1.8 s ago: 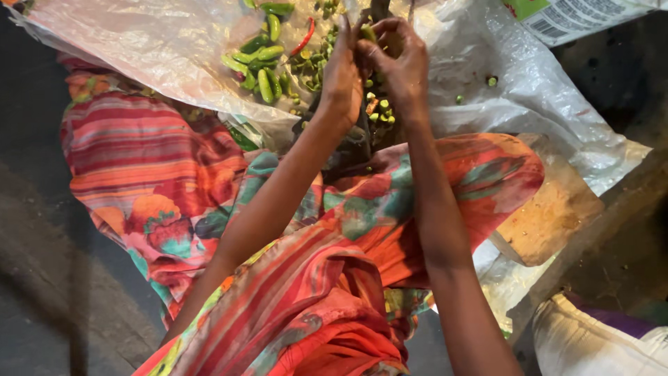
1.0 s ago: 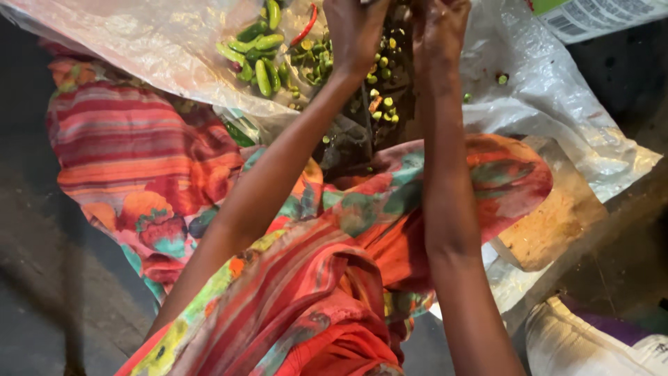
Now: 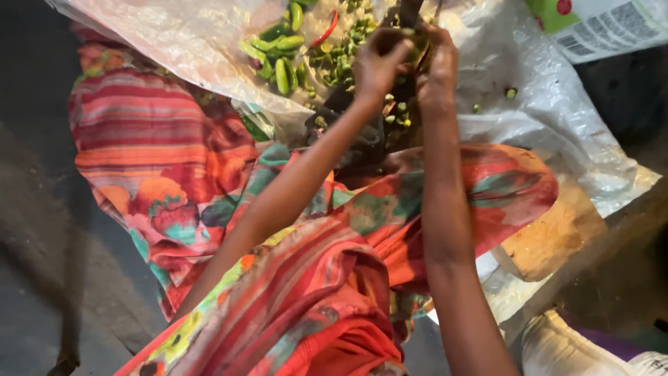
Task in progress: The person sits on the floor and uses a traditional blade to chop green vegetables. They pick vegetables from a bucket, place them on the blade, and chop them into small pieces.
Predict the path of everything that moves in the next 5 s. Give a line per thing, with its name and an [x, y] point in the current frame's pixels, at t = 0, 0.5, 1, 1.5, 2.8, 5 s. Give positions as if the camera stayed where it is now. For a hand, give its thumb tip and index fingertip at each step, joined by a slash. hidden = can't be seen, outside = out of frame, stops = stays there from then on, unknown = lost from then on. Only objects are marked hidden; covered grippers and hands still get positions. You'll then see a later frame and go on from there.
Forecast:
small green ivy gourd: [416, 44] [463, 87] hidden hidden hidden hidden
small green ivy gourd: hidden hidden [358, 46] [414, 60] hidden hidden
left hand: [406, 49]/[404, 41] [303, 19]/[309, 12] [352, 57]/[344, 47] [394, 46]/[391, 52] [406, 15]/[403, 16] [405, 20]/[397, 26]
right hand: [438, 38]/[429, 35] [503, 55]/[488, 49] [547, 40]/[546, 23] [419, 69]/[431, 51] [439, 19]/[449, 12] [447, 28]/[474, 11]

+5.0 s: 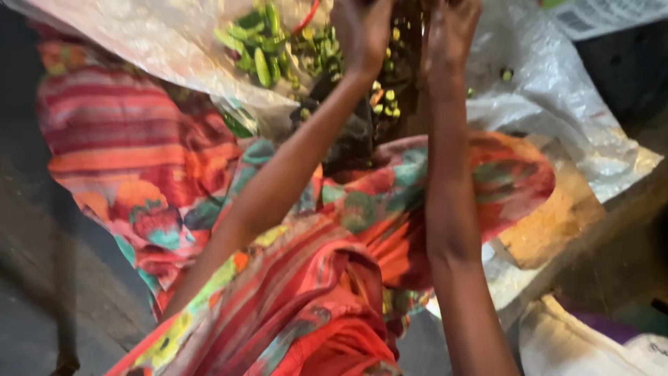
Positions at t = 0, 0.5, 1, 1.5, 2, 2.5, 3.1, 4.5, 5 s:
small green ivy gourd: hidden hidden hidden hidden outside [392, 3] [387, 13] stops
left hand: outside outside outside outside outside outside/[367, 5] outside/[375, 1] [368, 8]/[381, 2] outside

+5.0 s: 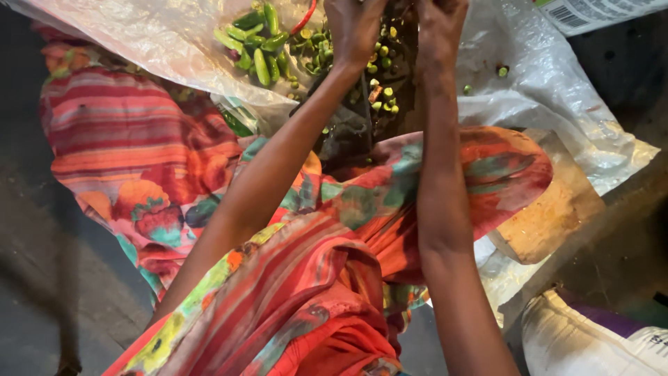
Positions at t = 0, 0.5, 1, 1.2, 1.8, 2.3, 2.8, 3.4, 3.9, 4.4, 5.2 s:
small green ivy gourd: [386, 13] [386, 14] [390, 14] [392, 15] [449, 52] hidden hidden hidden hidden hidden hidden
small green ivy gourd: hidden hidden hidden hidden hidden hidden [365, 63] outside outside outside [407, 5]
left hand: outside [375, 1]/[376, 5] [379, 3]/outside [381, 1]/outside [292, 18]/[292, 3] [272, 21]/[272, 8] [354, 52]/[344, 26] [387, 1]/outside outside [367, 26]/[366, 17] [396, 8]/outside
right hand: outside outside/[390, 1] outside [401, 14]/[401, 1] [482, 22]/[467, 24] [573, 4]/outside [386, 73]/[387, 51] [425, 6]/outside outside outside [414, 8]/outside

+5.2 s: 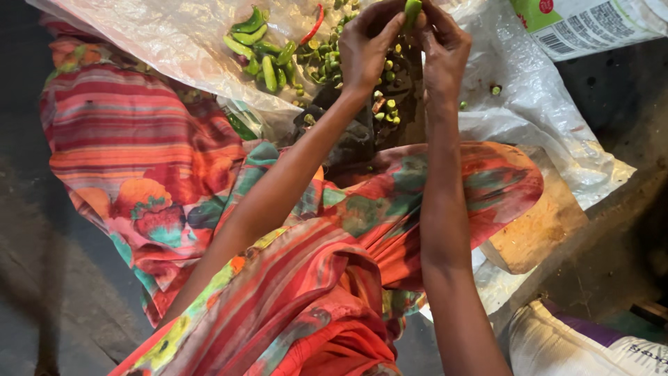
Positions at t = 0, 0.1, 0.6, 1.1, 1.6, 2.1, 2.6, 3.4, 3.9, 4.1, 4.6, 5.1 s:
small green ivy gourd: [411, 14] [413, 11] [416, 18] [403, 13] [391, 9] [386, 9] hidden hidden hidden hidden [436, 14] [402, 31]
left hand: [401, 15]/[400, 3] [404, 13]/[401, 2] [401, 5]/[390, 8] [389, 1]/outside [387, 11]/[387, 11] [379, 10]/[380, 5] [362, 11]/[363, 7] [384, 56]/[389, 52] [431, 74]/[428, 62] [433, 41]/[428, 32] [426, 6]/outside [393, 24]/[393, 15]
right hand: [417, 17]/[421, 0] [420, 17]/[423, 2] [432, 8]/[441, 5] [429, 4]/outside [410, 9]/[396, 18] [396, 7]/[389, 2] [392, 6]/[384, 7] [396, 68]/[402, 51] [444, 78]/[446, 61] [447, 47]/[449, 31] [449, 8]/outside [419, 18]/[408, 19]

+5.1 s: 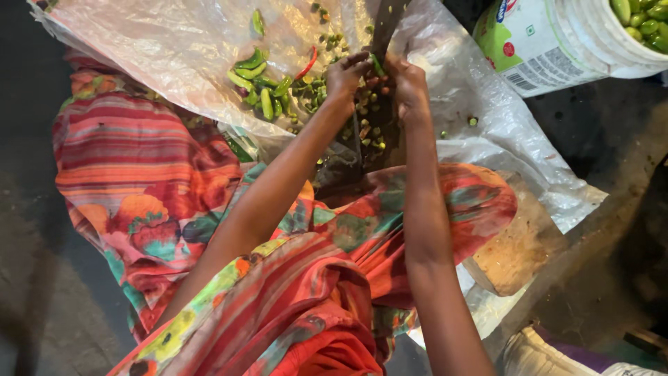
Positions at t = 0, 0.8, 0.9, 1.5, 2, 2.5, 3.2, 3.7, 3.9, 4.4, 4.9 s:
small green ivy gourd: [377, 65] [373, 68] [389, 69] [366, 62] [393, 45] [398, 42] [403, 95] hidden hidden hidden hidden
small green ivy gourd: [258, 21] [258, 21] [258, 21] [258, 21] [258, 21] [258, 21] [270, 32] [273, 35] [294, 43] [389, 97] [396, 68]
left hand: [369, 59]/[369, 52] [366, 56]/[364, 48] [368, 56]/[367, 49] [345, 49]/[353, 34] [383, 48]/[382, 36] [388, 28]/[386, 27] [381, 75]/[379, 66] [276, 55]/[276, 52] [298, 56]/[299, 52] [371, 95]/[373, 91] [371, 65]/[377, 62]
right hand: [391, 54]/[382, 55] [387, 65]/[388, 57] [396, 64]/[393, 58] [366, 69]/[372, 64] [395, 54]/[399, 39] [412, 29]/[408, 26] [424, 82]/[409, 82] [569, 21]/[532, 4] [586, 8]/outside [403, 101]/[411, 78] [406, 71]/[408, 62]

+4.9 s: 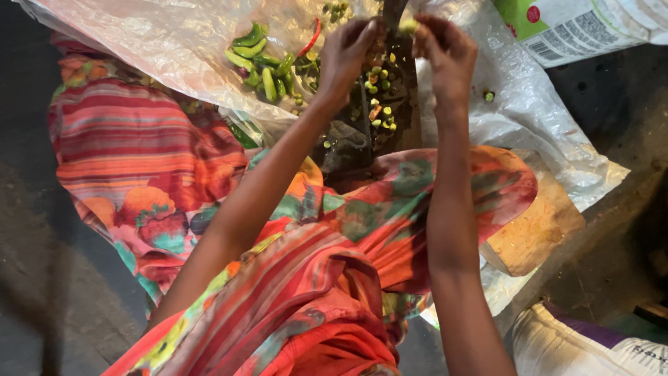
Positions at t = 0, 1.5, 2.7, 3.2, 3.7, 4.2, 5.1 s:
small green ivy gourd: [405, 26] [400, 35] [402, 31] [395, 19] [393, 25] stops
left hand: [375, 27]/[381, 24] [384, 38]/[382, 29] [374, 66]/[367, 56] [387, 26]/[385, 12] [381, 17]/[370, 21] [378, 28]/[383, 21] [377, 27]/[378, 17]
right hand: [415, 32]/[416, 21] [405, 35]/[409, 14] [403, 35]/[412, 13] [400, 31]/[401, 12] [405, 17]/[407, 17] [403, 28]/[397, 22] [398, 25]/[403, 18]

